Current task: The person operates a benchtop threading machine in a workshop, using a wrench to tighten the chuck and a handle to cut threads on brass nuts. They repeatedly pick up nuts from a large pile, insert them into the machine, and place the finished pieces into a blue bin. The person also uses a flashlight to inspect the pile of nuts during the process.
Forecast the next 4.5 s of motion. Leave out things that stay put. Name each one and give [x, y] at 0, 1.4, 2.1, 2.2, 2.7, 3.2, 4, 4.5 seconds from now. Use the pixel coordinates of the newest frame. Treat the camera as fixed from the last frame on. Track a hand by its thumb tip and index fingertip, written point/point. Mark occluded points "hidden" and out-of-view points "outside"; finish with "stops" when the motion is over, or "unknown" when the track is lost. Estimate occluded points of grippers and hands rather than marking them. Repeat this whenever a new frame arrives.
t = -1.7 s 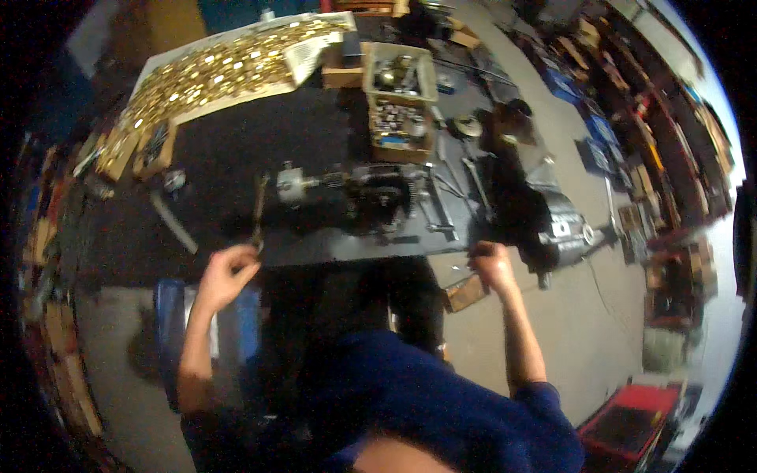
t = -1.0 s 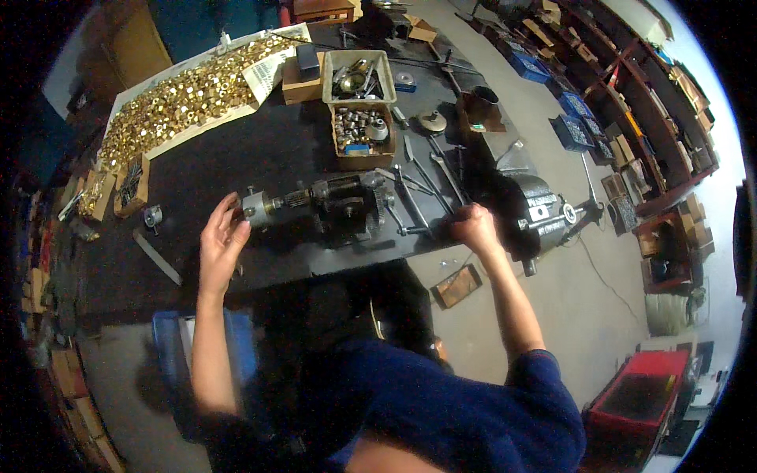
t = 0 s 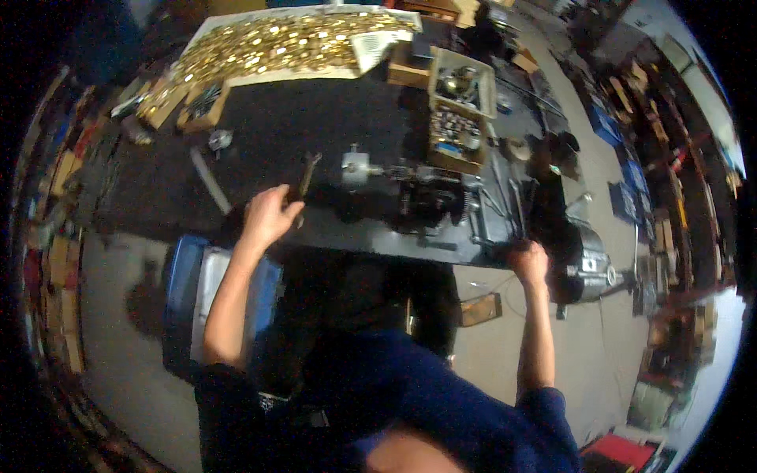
dark open-ended wrench: [305, 187] [391, 258] [384, 260] [465, 193] [414, 126] [398, 122] [564, 213] [514, 192]
left hand: [298, 205]/[289, 192] [384, 306]/[389, 300] [342, 232]/[351, 236] [316, 173]/[327, 177] [361, 151]/[371, 152] [362, 155]/[367, 154] [348, 146]/[366, 150] [349, 178]/[354, 163]
right hand: [509, 251]/[517, 247] [487, 199]/[403, 146] [387, 289]/[372, 230] [434, 199]/[420, 172] [462, 61]/[460, 80] [413, 48]/[421, 60] [584, 191]/[571, 215] [532, 197]/[524, 201]

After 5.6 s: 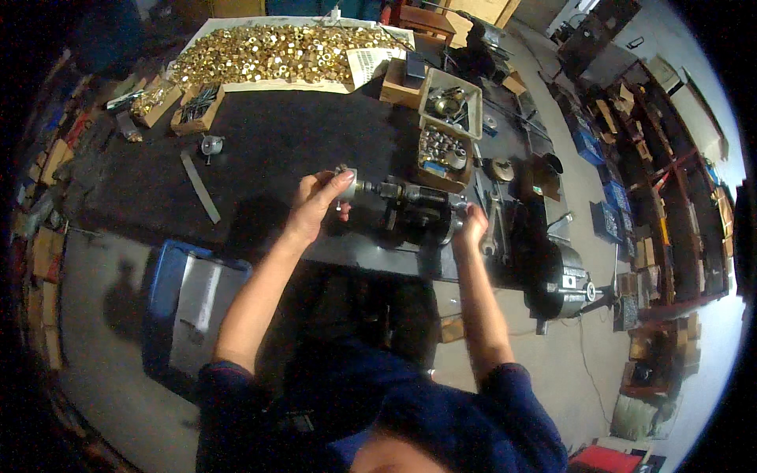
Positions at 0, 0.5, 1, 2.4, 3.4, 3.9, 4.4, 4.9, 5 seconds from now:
silver cylindrical die holder: [345, 183] [337, 184] [321, 168] [400, 151] stops
long silver hexagonal mandrel: hidden hidden hidden hidden [321, 188] [339, 186] [339, 183] [344, 183] [348, 183]
threading machine crank handle: [462, 213] [474, 224] [468, 193] [444, 236] [458, 233] [459, 224] [472, 216] [460, 220] [464, 228]
left hand: [346, 175]/[351, 185] [333, 175]/[339, 185] [317, 157]/[322, 170] [326, 147]/[323, 139] [316, 192]/[324, 192] [332, 187]/[338, 186] [337, 188]/[345, 181] stops
right hand: [473, 203]/[467, 204] [513, 215]/[500, 221] [480, 175]/[476, 177] [498, 151]/[495, 153] [458, 275]/[451, 260] [491, 235]/[476, 225] [516, 196]/[495, 188] [474, 218]/[465, 217] [485, 229]/[476, 228]

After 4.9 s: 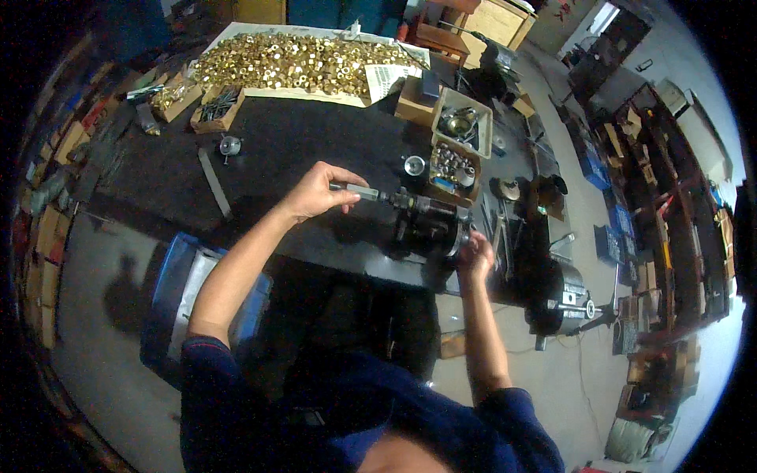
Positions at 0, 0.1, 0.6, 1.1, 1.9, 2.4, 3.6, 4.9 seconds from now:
dark open-ended wrench: [497, 236] [497, 236] [497, 236] [497, 235] [376, 238] [366, 269] [346, 261] [315, 172]
threading machine crank handle: [468, 235] [471, 242] [474, 250] [469, 254] stops
left hand: [359, 197]/[366, 189] [360, 197]/[368, 189] [350, 178]/[357, 183] [358, 187]/[360, 190] [405, 247]/[411, 246] [370, 248]/[384, 255] [353, 245]/[359, 232] [360, 179]/[350, 190]
right hand: [482, 235]/[473, 234] [492, 246]/[483, 244] [498, 277]/[502, 268] [487, 255]/[489, 253] [400, 316]/[401, 307] [411, 319]/[382, 328] [413, 320]/[324, 307] [497, 293]/[506, 282]

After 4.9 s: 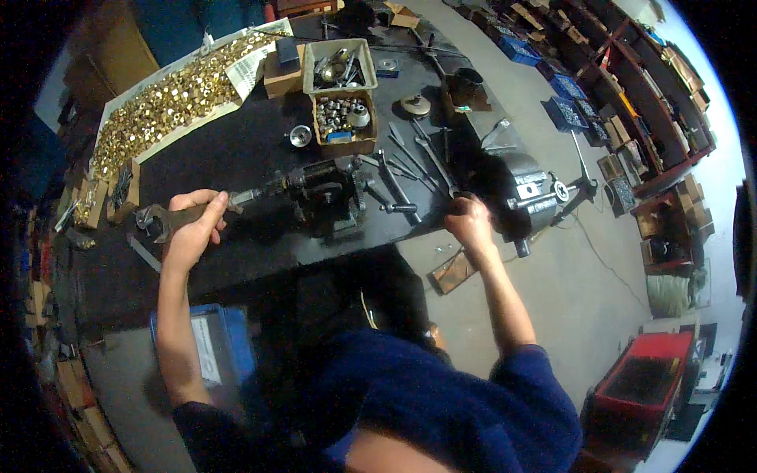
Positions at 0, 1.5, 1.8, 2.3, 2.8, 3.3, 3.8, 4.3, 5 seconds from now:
dark open-ended wrench: [187, 214] [178, 215] [172, 217] [164, 257] [157, 262] [166, 257] [160, 266] [171, 288] [203, 290]
steel open-ended wrench: [438, 167] [443, 141] [428, 110] [241, 164] [237, 153] [220, 170] [215, 171] [254, 147] [170, 238]
left hand: [224, 194]/[226, 208] [230, 189]/[231, 204] [230, 185]/[230, 200] [224, 210]/[223, 213] [218, 210]/[221, 214] [221, 208]/[222, 208] [225, 216]/[222, 224] [239, 229]/[236, 236] [289, 284]/[291, 288]
right hand: [449, 216]/[454, 200] [457, 155]/[452, 162] [462, 126]/[422, 107] [273, 158]/[240, 106] [263, 173]/[247, 141] [249, 186]/[238, 147] [250, 178]/[236, 143] [259, 121]/[248, 123] [272, 259]/[278, 256]

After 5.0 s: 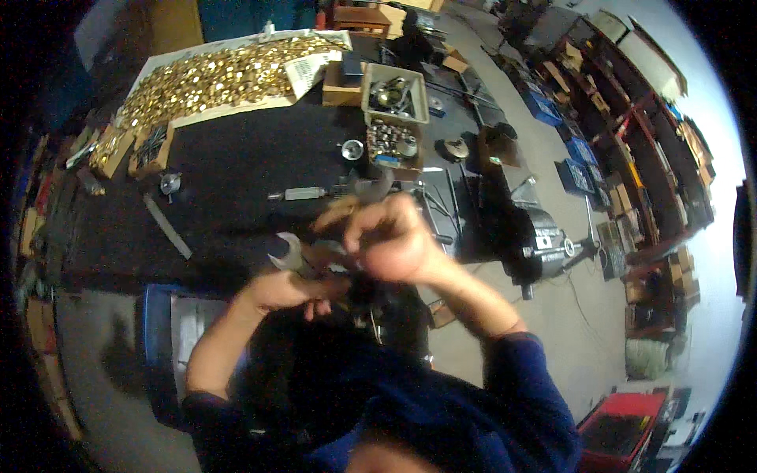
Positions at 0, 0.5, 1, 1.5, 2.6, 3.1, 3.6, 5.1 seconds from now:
dark open-ended wrench: [310, 265] [408, 291] [460, 194] [453, 198] stops
steel open-ended wrench: [358, 201] [422, 274] [470, 195] stops
silver cylindrical die holder: [351, 150] [351, 150] [351, 150] [351, 150] [351, 150] [351, 150] [351, 147] [389, 141]
left hand: [346, 283]/[343, 287] [402, 317]/[401, 313] [343, 290]/[344, 285] [318, 280]/[320, 279] [302, 287]/[305, 283] [296, 286]/[299, 284] [282, 292]/[284, 289] [296, 243]/[344, 230]
right hand: [351, 254]/[357, 253] [454, 277]/[392, 280] [453, 180]/[462, 180] [433, 241]/[421, 219] [436, 207]/[430, 187] [445, 197]/[443, 177] [356, 167]/[359, 160] [330, 383]/[283, 362]

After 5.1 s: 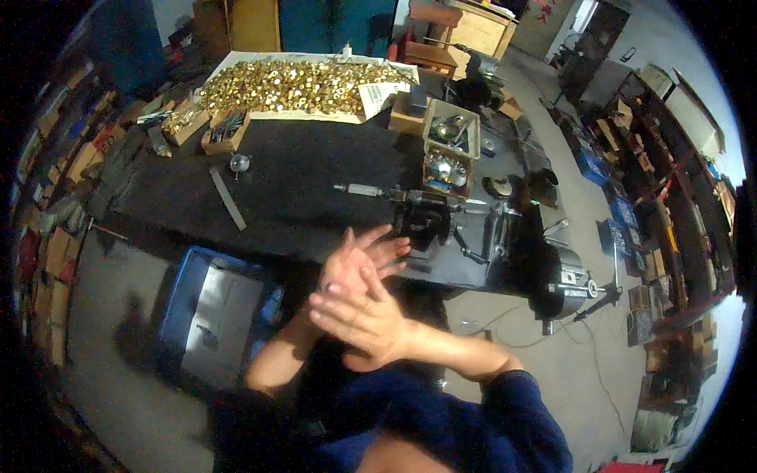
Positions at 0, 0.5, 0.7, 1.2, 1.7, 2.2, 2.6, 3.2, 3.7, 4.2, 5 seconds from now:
silver cylindrical die holder: [442, 167] [442, 167] [442, 167] [442, 167] [442, 167] [442, 167] [442, 167] [442, 167] [442, 167] [442, 167] [301, 147]
flat metal file: [227, 197] [227, 197] [227, 197] [227, 197] [227, 197] [227, 197] [227, 197] [214, 191] stops
left hand: [347, 228]/[390, 228] [296, 243]/[349, 234] [274, 244]/[318, 230] [252, 270]/[280, 251] [303, 266]/[327, 258] [303, 271]/[310, 265] [249, 248]/[250, 245] [237, 216]/[224, 209] [222, 220]/[213, 210] stops
right hand: [346, 356]/[314, 312] [355, 302]/[319, 265] [349, 295]/[331, 232] [312, 340]/[286, 302] [365, 339]/[352, 290] [400, 336]/[387, 309] [605, 340]/[615, 334] [593, 302]/[586, 298] [662, 260]/[659, 255] [435, 142]/[441, 146] [317, 167]/[327, 167]

